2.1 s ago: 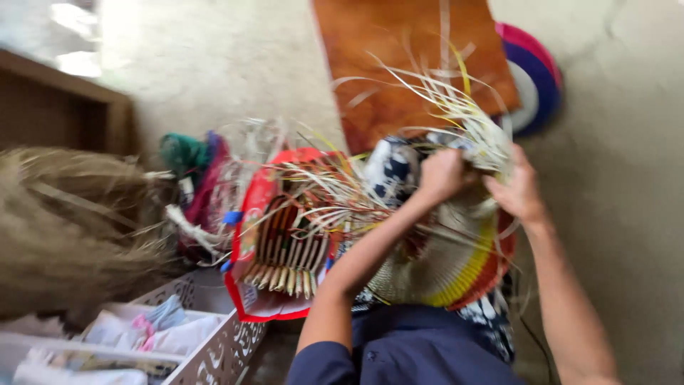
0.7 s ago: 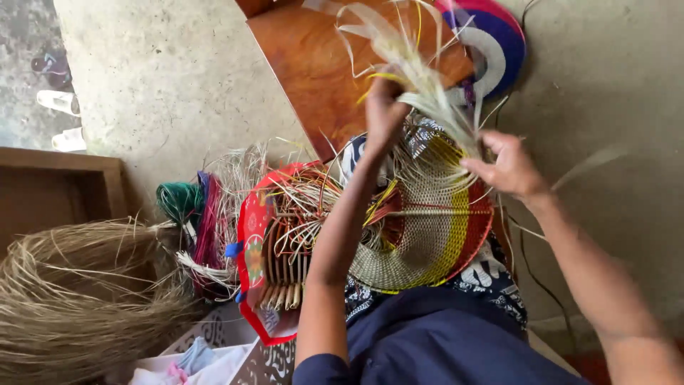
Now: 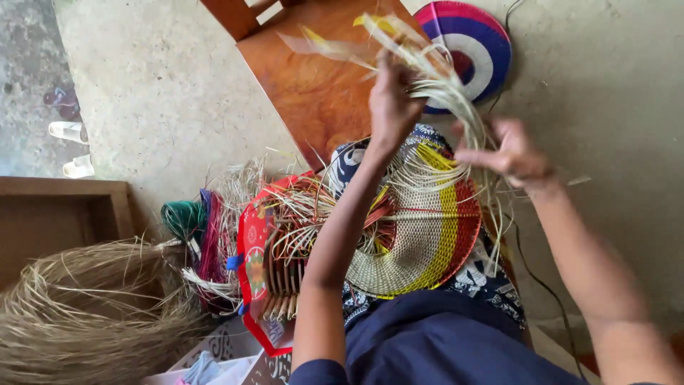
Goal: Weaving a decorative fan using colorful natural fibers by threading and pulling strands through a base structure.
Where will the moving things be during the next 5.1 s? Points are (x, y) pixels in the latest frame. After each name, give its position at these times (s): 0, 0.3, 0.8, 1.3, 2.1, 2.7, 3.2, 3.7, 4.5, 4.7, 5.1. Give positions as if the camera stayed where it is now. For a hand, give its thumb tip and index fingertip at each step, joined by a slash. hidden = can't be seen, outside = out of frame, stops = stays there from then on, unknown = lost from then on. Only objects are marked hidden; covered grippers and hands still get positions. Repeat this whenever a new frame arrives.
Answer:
left hand: (424, 88)/(396, 38) (401, 83)/(354, 38) (378, 40)/outside (345, 33)/(329, 16) (284, 80)/(288, 62) (283, 96)/(282, 102) (265, 79)/(259, 74) (324, 81)/(284, 81) (349, 142)/(328, 126) (349, 145)/(326, 127) (420, 158)/(425, 144)
right hand: (463, 159)/(456, 137) (493, 177)/(483, 153) (516, 156)/(507, 106) (484, 164)/(480, 140) (480, 191)/(485, 185) (588, 196)/(587, 174) (570, 176)/(566, 193) (515, 161)/(517, 156) (435, 143)/(438, 117) (439, 136)/(436, 128) (443, 153)/(437, 142)

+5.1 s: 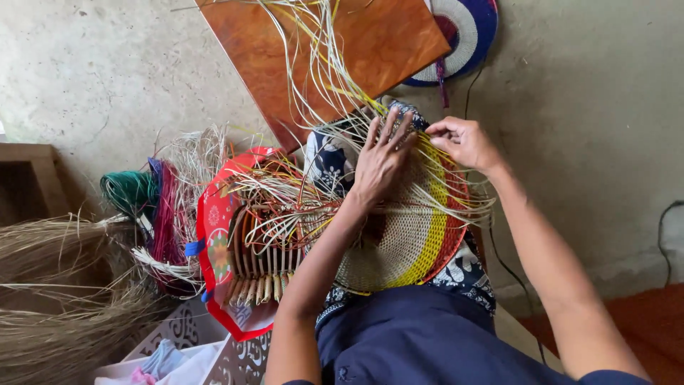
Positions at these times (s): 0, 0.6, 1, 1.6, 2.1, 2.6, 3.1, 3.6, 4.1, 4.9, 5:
left hand: (410, 149)/(417, 134) (412, 153)/(418, 135) (414, 153)/(416, 135) (414, 139)/(413, 130) (425, 141)/(416, 136) (432, 136)/(422, 135) (428, 124)/(424, 123) (424, 130)/(415, 129) (422, 142)/(418, 140) (417, 124)/(415, 124) (420, 120)/(417, 120)
right hand: (434, 142)/(428, 130) (421, 97)/(420, 98) (444, 103)/(436, 90) (424, 126)/(430, 123) (421, 118)/(421, 114) (441, 133)/(433, 128) (508, 107)/(508, 93) (436, 138)/(424, 134) (433, 139)/(430, 136) unknown

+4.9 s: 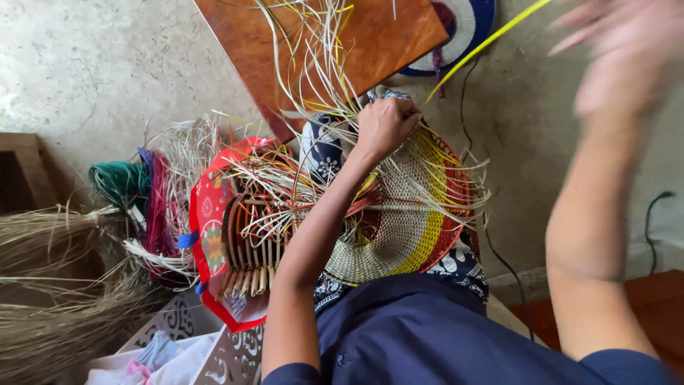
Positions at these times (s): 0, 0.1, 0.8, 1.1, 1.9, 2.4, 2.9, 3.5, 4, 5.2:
partly woven round fan with cream, yellow and red fibers: (398, 204) (399, 205) (400, 204) (405, 205) (402, 209) (402, 208) (406, 206) (396, 201) (395, 201) (390, 192)
left hand: (413, 116)/(411, 116) (416, 113)/(413, 112) (415, 130)/(408, 128) (419, 127)/(412, 125) (409, 117)/(405, 111) (412, 127)/(407, 127) (390, 205)/(392, 202) (359, 200)/(351, 187) (364, 182)/(362, 186) (351, 168)/(350, 168)

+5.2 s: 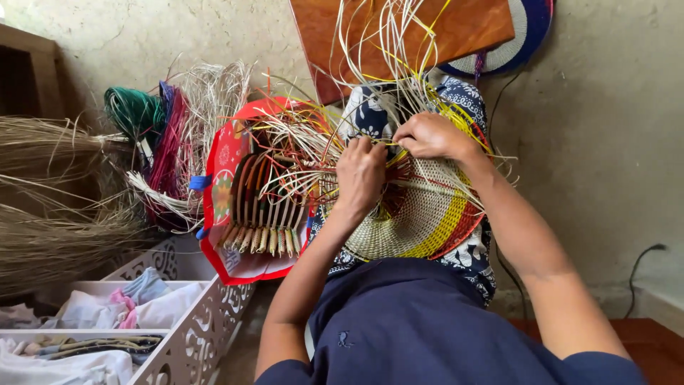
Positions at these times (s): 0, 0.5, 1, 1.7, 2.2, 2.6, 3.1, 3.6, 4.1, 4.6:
partly woven round fan with cream, yellow and red fibers: (415, 184) (413, 183) (413, 175) (418, 175) (408, 179) (410, 176) (415, 185) (422, 196) (430, 207) (419, 221)
left hand: (383, 151)/(381, 151) (395, 167)/(390, 171) (390, 166)/(388, 168) (378, 198)/(371, 203) (329, 240)/(326, 245) (326, 222)/(327, 231) (328, 223)/(328, 227) (332, 223)/(331, 226) (336, 227)/(336, 230) (343, 286)/(337, 289)
right hand: (403, 141)/(395, 138) (403, 135)/(403, 134) (388, 129)/(394, 126) (388, 176)/(377, 163) (389, 171)/(377, 162) (389, 172)/(377, 162) (390, 179)/(379, 169) (354, 261)/(355, 255) (355, 258)/(347, 254) (350, 247)/(341, 243)

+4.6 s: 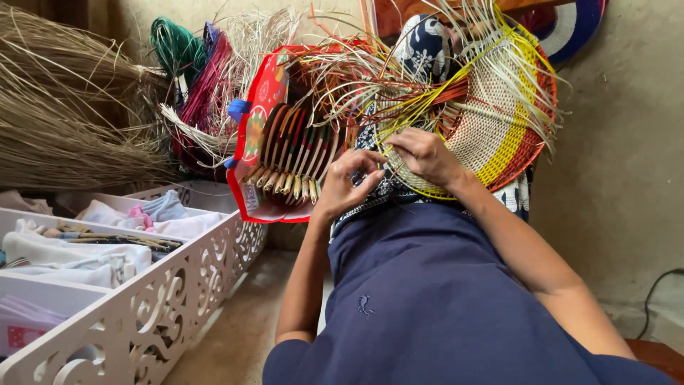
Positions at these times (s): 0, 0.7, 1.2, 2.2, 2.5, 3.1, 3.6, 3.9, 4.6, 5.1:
left hand: (384, 172)/(376, 175) (360, 192)/(352, 194) (358, 194)/(351, 195) (405, 137)/(414, 152) (400, 167)/(401, 170) (380, 160)/(385, 150) (405, 183)/(410, 177) (400, 182)/(403, 167) (384, 160)/(384, 147) (342, 186)/(342, 185)
right hand: (392, 148)/(384, 142) (416, 131)/(418, 130) (405, 134)/(410, 134) (379, 200)/(369, 203) (377, 188)/(368, 176) (412, 152)/(409, 155) (412, 140)/(412, 139) (413, 137)/(414, 137) (399, 146)/(400, 146) (374, 189)/(383, 185)

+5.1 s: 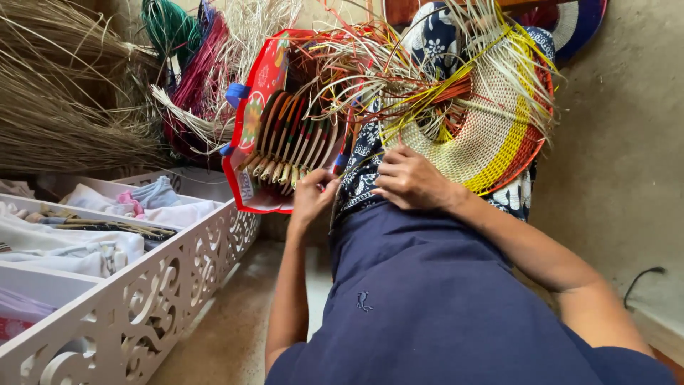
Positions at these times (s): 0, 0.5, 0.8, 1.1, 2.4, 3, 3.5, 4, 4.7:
partly woven round fan with cream, yellow and red fibers: (471, 112) (467, 112) (466, 107) (468, 107) (478, 101) (476, 101) (478, 99) (482, 95) (494, 97)
left hand: (339, 182)/(338, 181) (323, 198)/(320, 205) (369, 165)/(358, 152) (379, 162)/(379, 157) (392, 152)/(389, 159) (404, 164)/(401, 173) (396, 148)/(394, 150) (401, 148)/(402, 139) (410, 150)/(410, 147)
right hand: (373, 187)/(381, 184) (382, 178)/(394, 178) (407, 149)/(406, 145) (392, 160)/(400, 143) (395, 161)/(398, 144) (392, 153)/(395, 151) (389, 155)/(398, 159) (409, 132)/(414, 139) (423, 132)/(429, 140)

